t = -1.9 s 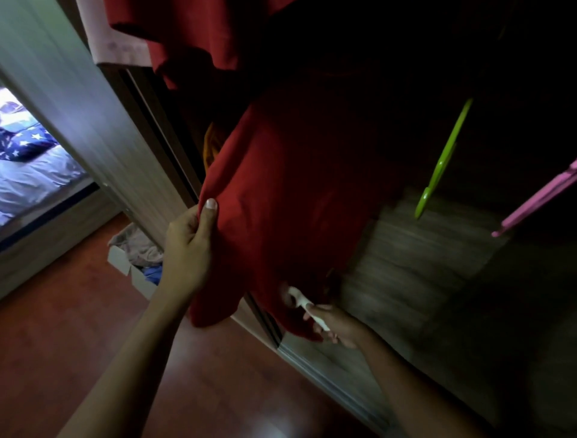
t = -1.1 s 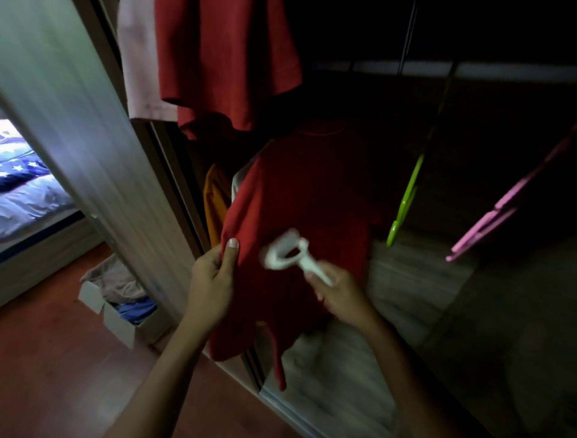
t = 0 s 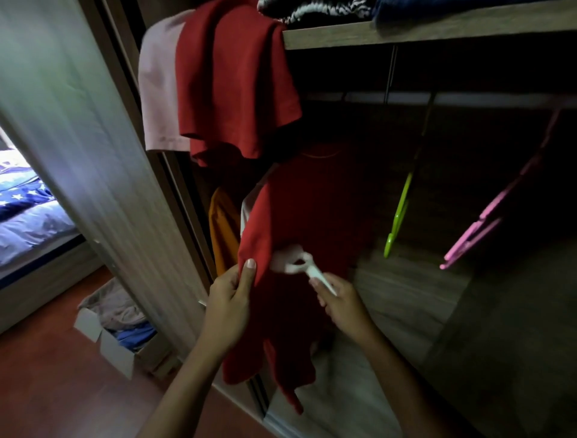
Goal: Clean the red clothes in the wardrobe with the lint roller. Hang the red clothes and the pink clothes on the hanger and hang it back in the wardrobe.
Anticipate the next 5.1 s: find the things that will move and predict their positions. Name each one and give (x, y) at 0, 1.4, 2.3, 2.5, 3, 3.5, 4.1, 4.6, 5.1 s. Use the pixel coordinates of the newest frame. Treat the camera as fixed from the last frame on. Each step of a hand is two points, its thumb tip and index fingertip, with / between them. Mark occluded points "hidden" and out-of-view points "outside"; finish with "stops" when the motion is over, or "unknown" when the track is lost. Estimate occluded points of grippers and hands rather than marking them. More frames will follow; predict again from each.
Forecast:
white lint roller: (296, 262) (331, 237) (326, 372) outside hidden hidden hidden hidden hidden
red T-shirt: (302, 244) (285, 258) (254, 292) outside hidden hidden hidden hidden hidden
left hand: (251, 257)/(250, 291) (241, 256)/(245, 288) (309, 304)/(291, 326) (381, 417)/(364, 432) outside unknown
right hand: (313, 280)/(314, 291) (337, 254)/(331, 262) (361, 399)/(357, 408) outside unknown

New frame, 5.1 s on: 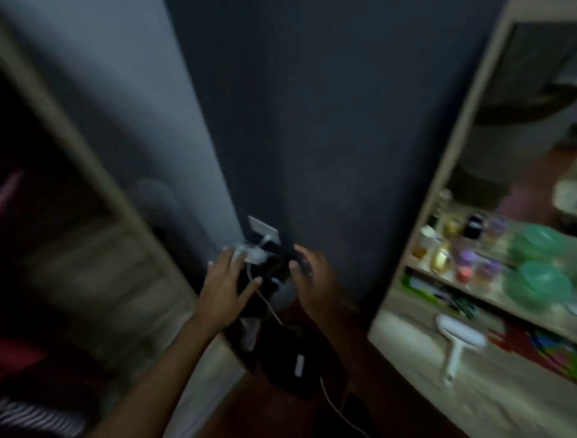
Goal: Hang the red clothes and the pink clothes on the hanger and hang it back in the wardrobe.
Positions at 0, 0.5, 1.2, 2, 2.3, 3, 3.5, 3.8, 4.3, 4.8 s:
left hand: (261, 278)/(247, 256) outside outside unknown
right hand: (293, 262)/(295, 251) outside outside unknown

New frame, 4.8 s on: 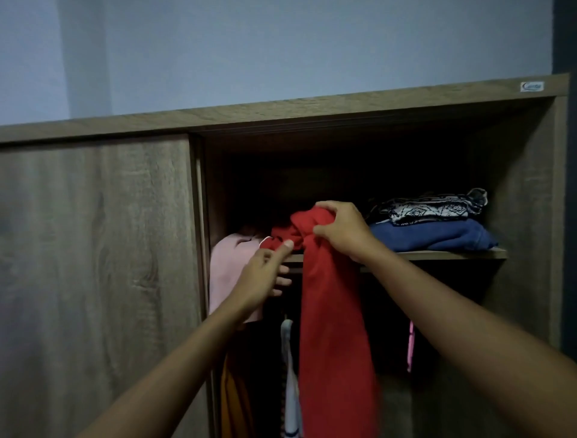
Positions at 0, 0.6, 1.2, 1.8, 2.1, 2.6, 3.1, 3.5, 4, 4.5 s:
red polo shirt with white trim: (332, 316) (309, 361) (300, 392) outside outside outside outside (342, 419) outside outside
lime green hanger: (372, 341) (372, 341) (372, 341) (372, 341) (372, 341) (372, 341) (372, 341) (379, 337) (377, 341) (433, 428)
left hand: (293, 240)/(290, 254) (314, 277)/(313, 267) (336, 348)/(340, 301) (325, 294)/(324, 254) (335, 284)/(338, 292) (324, 341)/(317, 352) (315, 344)/(308, 351) (320, 313)/(323, 331) (316, 324)/(321, 337) (338, 378)/(337, 393)
right hand: (314, 231)/(316, 206) (329, 341)/(327, 312) (338, 270)/(331, 264) (339, 292)/(327, 292) (350, 309)/(338, 317) (363, 348)/(355, 353) (367, 329)/(371, 333) (368, 321)/(379, 321) (378, 341)/(375, 344) outside

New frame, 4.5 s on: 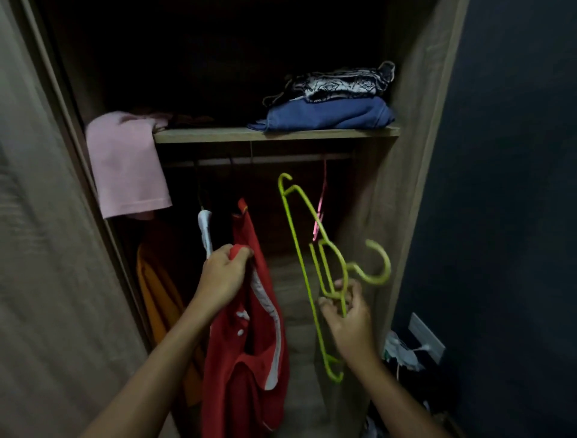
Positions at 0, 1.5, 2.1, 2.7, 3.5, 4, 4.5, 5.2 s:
red polo shirt with white trim: (245, 361) outside outside outside (424, 385) (348, 306) (288, 259) (283, 266)
lime green hanger: (325, 271) outside hidden hidden (437, 304) (319, 211) (284, 158) (278, 158)
left hand: (249, 246)/(249, 259) (231, 240)/(237, 227) (281, 262)/(286, 275) (333, 272)/(304, 258) (280, 246)/(277, 235) (265, 218)/(257, 219) (249, 216)/(240, 216) (243, 174)/(238, 179)
right hand: (320, 300)/(330, 289) (398, 299)/(420, 303) (379, 221)/(376, 228) (367, 178)/(369, 193) (383, 251)/(401, 264) (321, 218)/(316, 233) (287, 188)/(286, 205) (267, 192)/(271, 198)

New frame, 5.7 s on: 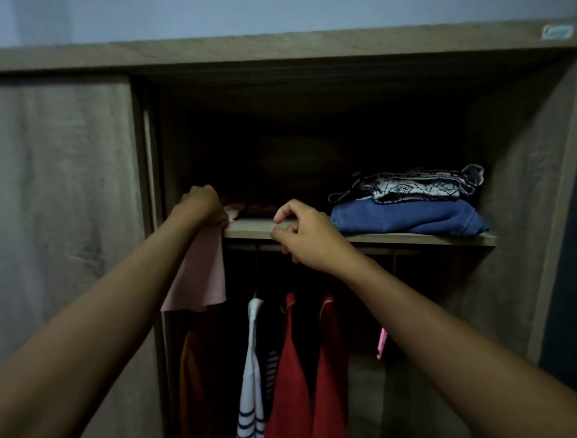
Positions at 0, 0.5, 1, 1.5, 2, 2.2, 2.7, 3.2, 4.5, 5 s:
pink polo shirt: (200, 266) (224, 308) (308, 324) outside outside outside outside outside outside (349, 418)
pink hanger: (383, 339) (383, 339) (383, 339) (383, 339) (383, 339) (383, 339) (383, 339) (383, 339) (383, 339) (387, 322)
left hand: (236, 215)/(206, 201) (263, 253)/(248, 248) (235, 222)/(230, 224) (275, 306)/(274, 284) (285, 367)/(306, 337) (287, 401)/(354, 394) (287, 428)/outside (306, 397)/(301, 367) (330, 314)/(322, 322) (325, 294)/(317, 301)
right hand: (271, 227)/(276, 224) (253, 190)/(280, 210) (291, 222)/(289, 218) (395, 352)/(366, 312) outside (452, 360)/(451, 395) outside (375, 389)/(355, 372) (391, 325)/(396, 335) (375, 305)/(383, 306)

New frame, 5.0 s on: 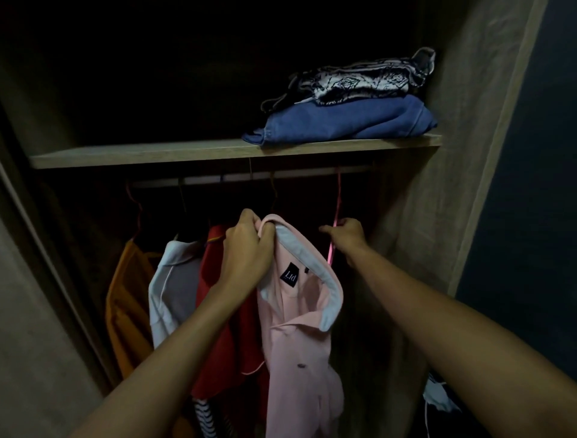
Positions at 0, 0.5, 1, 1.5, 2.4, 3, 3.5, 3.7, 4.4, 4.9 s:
pink polo shirt: (300, 339) (296, 376) outside outside outside outside outside outside outside outside
pink hanger: (334, 239) (373, 264) outside hidden hidden hidden hidden hidden hidden hidden
left hand: (265, 221)/(258, 230) (272, 246)/(267, 255) (289, 292)/(284, 302) (332, 275)/(333, 303) (185, 206)/(203, 254) (301, 253)/(299, 292) (345, 252)/(359, 313) (351, 255)/(344, 317) (403, 293)/(349, 301) (356, 266)/(324, 279)
right hand: (320, 227)/(328, 228) (343, 242)/(349, 242) (403, 328)/(414, 304) outside (524, 373)/(511, 343) (501, 324)/(479, 296) (443, 248)/(438, 258) (434, 205)/(433, 211) (546, 114)/(507, 148) (521, 297)/(563, 316)

